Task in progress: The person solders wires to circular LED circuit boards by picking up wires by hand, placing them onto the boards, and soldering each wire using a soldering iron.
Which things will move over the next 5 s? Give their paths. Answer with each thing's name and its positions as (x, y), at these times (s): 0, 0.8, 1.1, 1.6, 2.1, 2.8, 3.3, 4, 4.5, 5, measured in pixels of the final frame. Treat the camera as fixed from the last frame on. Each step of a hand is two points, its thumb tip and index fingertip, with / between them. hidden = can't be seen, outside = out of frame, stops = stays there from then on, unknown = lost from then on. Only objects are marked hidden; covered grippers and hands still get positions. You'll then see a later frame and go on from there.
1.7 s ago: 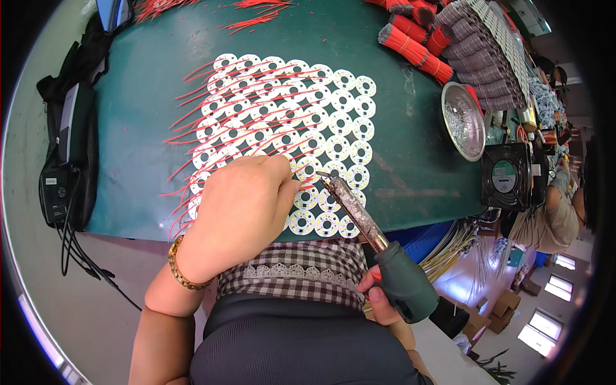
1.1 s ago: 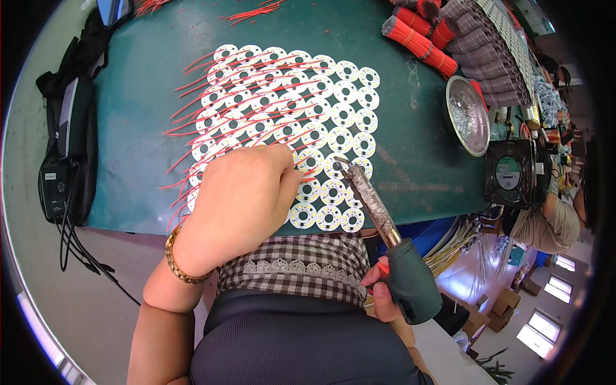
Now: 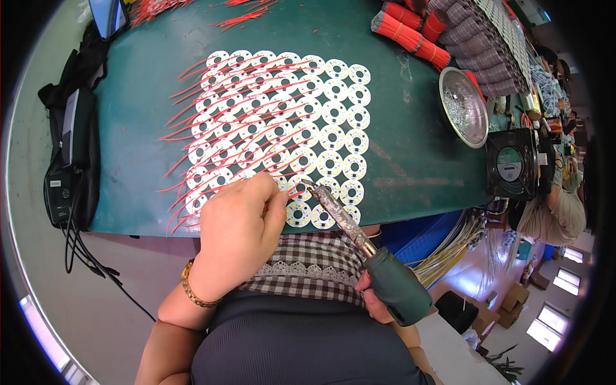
soldering iron with dark green handle: (371, 252) (383, 255) (386, 257) (376, 261) (366, 260) (393, 267) (379, 270) (366, 268) (379, 271) (391, 268)
small bunch of red wires: (292, 193) (284, 194) (284, 246) (285, 197) (279, 202) (268, 210) (283, 208) (283, 209) (282, 210) (285, 218)
left hand: (282, 197)/(266, 207) (281, 194)/(264, 206) (266, 248)/(251, 256) (283, 201)/(271, 208) unknown
right hand: (356, 290)/(362, 272) (355, 294)/(362, 272) (359, 293)/(364, 273) (357, 300)/(365, 277) (354, 308)/(361, 282) (367, 302)/(369, 294) (361, 306)/(364, 286) (359, 301)/(361, 293) (353, 306)/(362, 292) (372, 309)/(373, 282)

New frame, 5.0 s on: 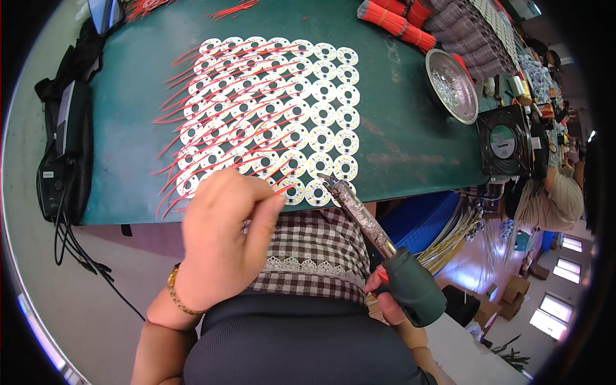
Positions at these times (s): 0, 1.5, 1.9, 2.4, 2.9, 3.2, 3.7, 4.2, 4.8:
soldering iron with dark green handle: (390, 252) (381, 259) (368, 257) (367, 256) (390, 253) (400, 249) (381, 261) (372, 262) (385, 269)
small bunch of red wires: (277, 193) (287, 188) (287, 187) (286, 189) (287, 187) (311, 185) (294, 198) (292, 202) (291, 202)
left hand: (276, 201)/(269, 203) (285, 194)/(277, 199) (281, 194)/(277, 200) (282, 195)/(276, 200) (282, 196)/(276, 199) (295, 195)/(301, 184) (293, 199)/(289, 202) (289, 202)/(287, 204) (285, 200)/(283, 204)
right hand: (373, 296)/(373, 267) (365, 302)/(369, 278) (360, 301)/(365, 288) (358, 304)/(359, 279) (369, 295)/(368, 287) (373, 295)/(380, 265) (360, 304)/(364, 284) (366, 289)/(365, 284) (364, 293)/(369, 283)

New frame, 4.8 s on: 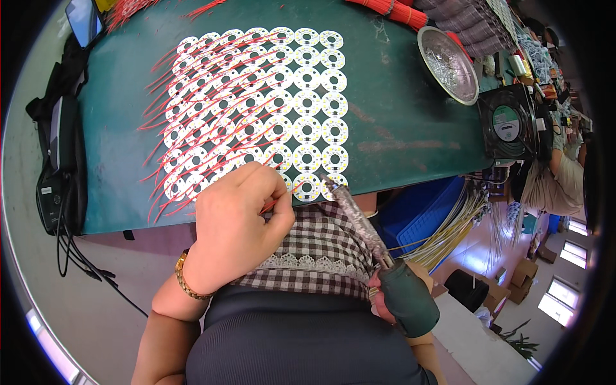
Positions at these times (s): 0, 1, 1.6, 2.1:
soldering iron with dark green handle: (387, 262) (403, 250) (406, 236) (396, 240)
panel of white circular LED boards: (254, 113) (266, 88) (264, 85) (261, 87)
small bunch of red wires: (281, 198) (294, 164) hidden hidden
left hand: (276, 196)/(273, 201) (300, 143)/(298, 139) (329, 137)/(331, 132) (301, 165)/(302, 165)
right hand: (365, 287)/(370, 278) (372, 287)/(379, 270) (386, 277)/(387, 250) (381, 281)/(380, 255)

